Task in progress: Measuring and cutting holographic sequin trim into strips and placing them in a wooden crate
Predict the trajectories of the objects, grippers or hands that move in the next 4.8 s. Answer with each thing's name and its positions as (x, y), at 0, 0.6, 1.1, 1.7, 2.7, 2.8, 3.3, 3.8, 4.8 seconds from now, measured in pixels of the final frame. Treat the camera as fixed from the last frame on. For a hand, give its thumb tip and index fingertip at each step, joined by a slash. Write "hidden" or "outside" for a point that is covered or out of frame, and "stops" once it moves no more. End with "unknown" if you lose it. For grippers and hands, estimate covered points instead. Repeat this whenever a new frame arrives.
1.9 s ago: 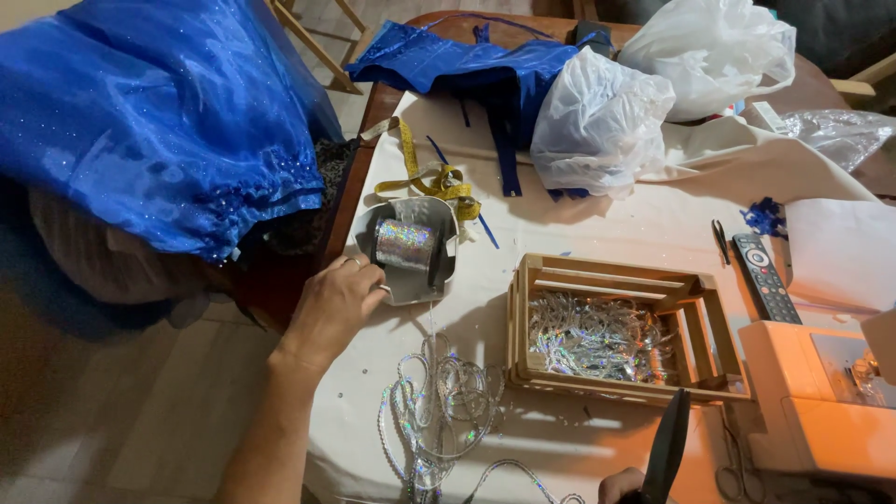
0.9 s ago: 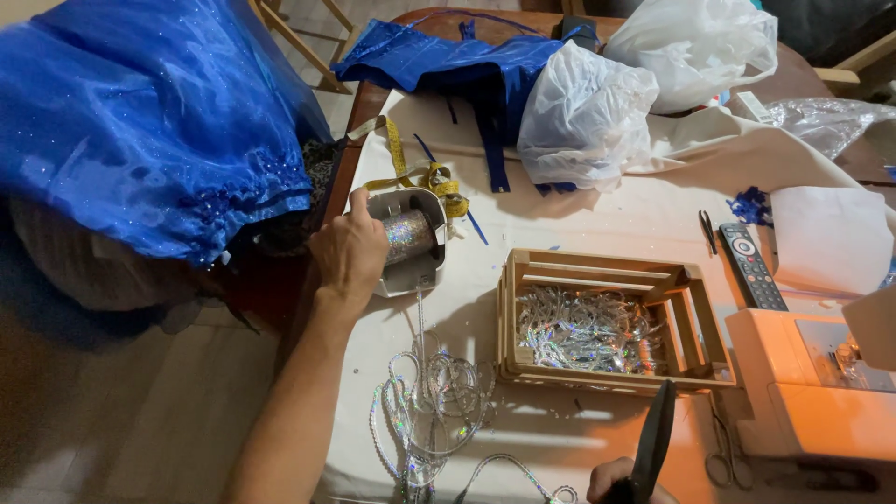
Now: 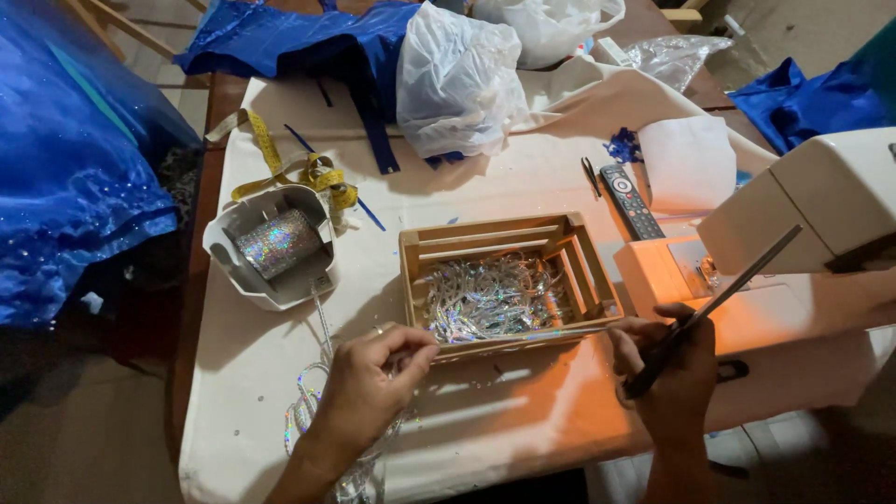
large black-handled scissors: (697, 316) (689, 307) (700, 321) (497, 395) (583, 349) (582, 352) (591, 358) (703, 313) (506, 412)
loose strand of holographic sequin trim: (343, 420) (362, 429) (361, 438) (335, 411) (338, 407) (339, 408) (338, 405) (360, 419) (367, 406)
left hand: (434, 353)/(439, 347) (410, 346)/(412, 342) (416, 346)/(418, 349) (473, 325)/(473, 327) (491, 379)/(494, 385) (491, 375)/(494, 385) (495, 374)/(496, 379) (414, 351)/(423, 345) (470, 305)/(465, 309)
right hand: (666, 324)/(667, 310) (627, 317)/(674, 301) (620, 339)/(680, 310) (483, 469)/(472, 418) (508, 384)/(544, 349) (509, 387)/(546, 347) (518, 383)/(557, 347) (627, 318)/(674, 304) (503, 420)/(487, 437)

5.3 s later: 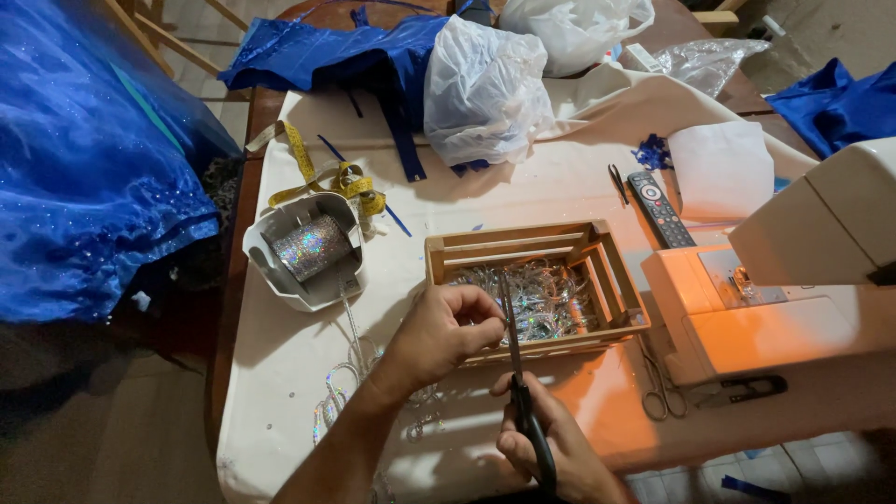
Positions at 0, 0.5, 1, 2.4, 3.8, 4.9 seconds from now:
large black-handled scissors: (518, 379) (585, 357) (590, 358) (690, 351) (588, 333) (732, 315)
loose strand of holographic sequin trim: (385, 406) (356, 405) (363, 404) (389, 413) (353, 402) (388, 414)
left hand: (500, 327)/(501, 327) (503, 373)/(501, 381) (503, 390)/(508, 395) (453, 342)/(451, 345) (505, 363)/(509, 370) (439, 352)/(437, 356)
right hand: (499, 437)/(495, 396) (518, 407)/(551, 359) (521, 394)/(556, 355) (662, 356)/(657, 334) (524, 369)/(556, 331) (656, 324)/(705, 309)

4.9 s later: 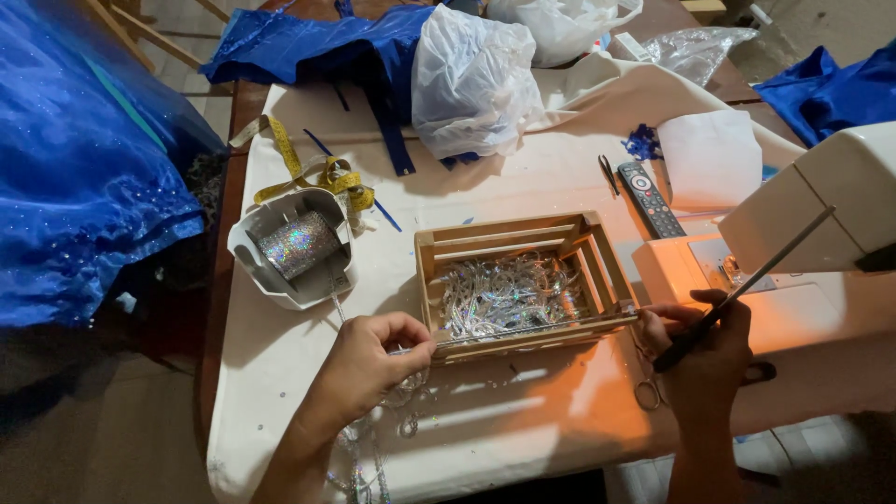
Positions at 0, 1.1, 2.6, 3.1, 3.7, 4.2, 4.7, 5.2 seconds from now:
large black-handled scissors: (722, 305) (521, 398) (578, 317) (728, 306) (720, 302) (524, 434) (500, 395) (494, 380)
loose strand of holographic sequin trim: (381, 413) (396, 399) (341, 399) (393, 420) (388, 412) stops
left hand: (431, 349)/(429, 353) (490, 311)/(489, 312) (500, 343)/(502, 346) (446, 346)/(446, 351) (430, 343)/(427, 347) (470, 313)/(465, 317) (475, 310)/(473, 315) (473, 315)/(476, 318)
right hand: (648, 316)/(696, 300) (506, 477)/(498, 422) (514, 348)/(549, 314) (646, 324)/(701, 301) (647, 316)/(696, 296) (523, 497)/(497, 440) (494, 469)/(480, 420) (476, 446)/(473, 397)

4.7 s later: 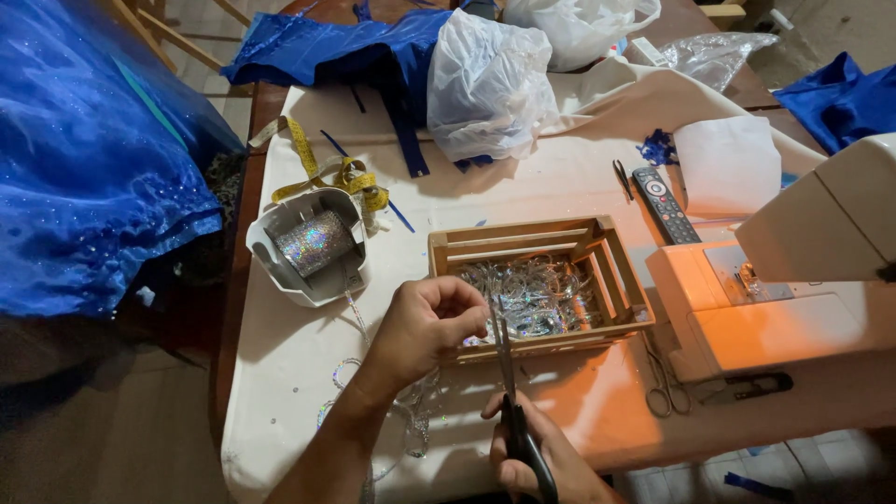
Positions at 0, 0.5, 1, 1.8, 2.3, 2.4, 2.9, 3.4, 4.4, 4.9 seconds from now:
large black-handled scissors: (510, 398) (504, 383) (505, 372) (601, 325) (740, 307) (737, 307) (735, 302) (533, 426) (507, 381) (587, 334)
loose strand of holographic sequin trim: (403, 406) (402, 406) (402, 406) (350, 398) (400, 410) (399, 406) (394, 404) (402, 394) (397, 396) (350, 397)
left hand: (487, 313)/(485, 317) (485, 318)/(487, 320) (482, 319)/(483, 320) (494, 365)/(495, 369) (447, 350)/(448, 351) (443, 349)/(442, 351) (438, 352)/(438, 352) (482, 312)/(480, 315) (487, 327)/(486, 321) (494, 342)/(493, 343)
right hand: (503, 471)/(489, 422) (485, 448)/(482, 399) (484, 422)/(482, 391) (531, 360)/(571, 323) (660, 325)/(712, 300) (660, 321)/(708, 301) (661, 322)/(708, 298) (533, 416)/(509, 433) (469, 431)/(490, 387) (516, 376)/(554, 335)

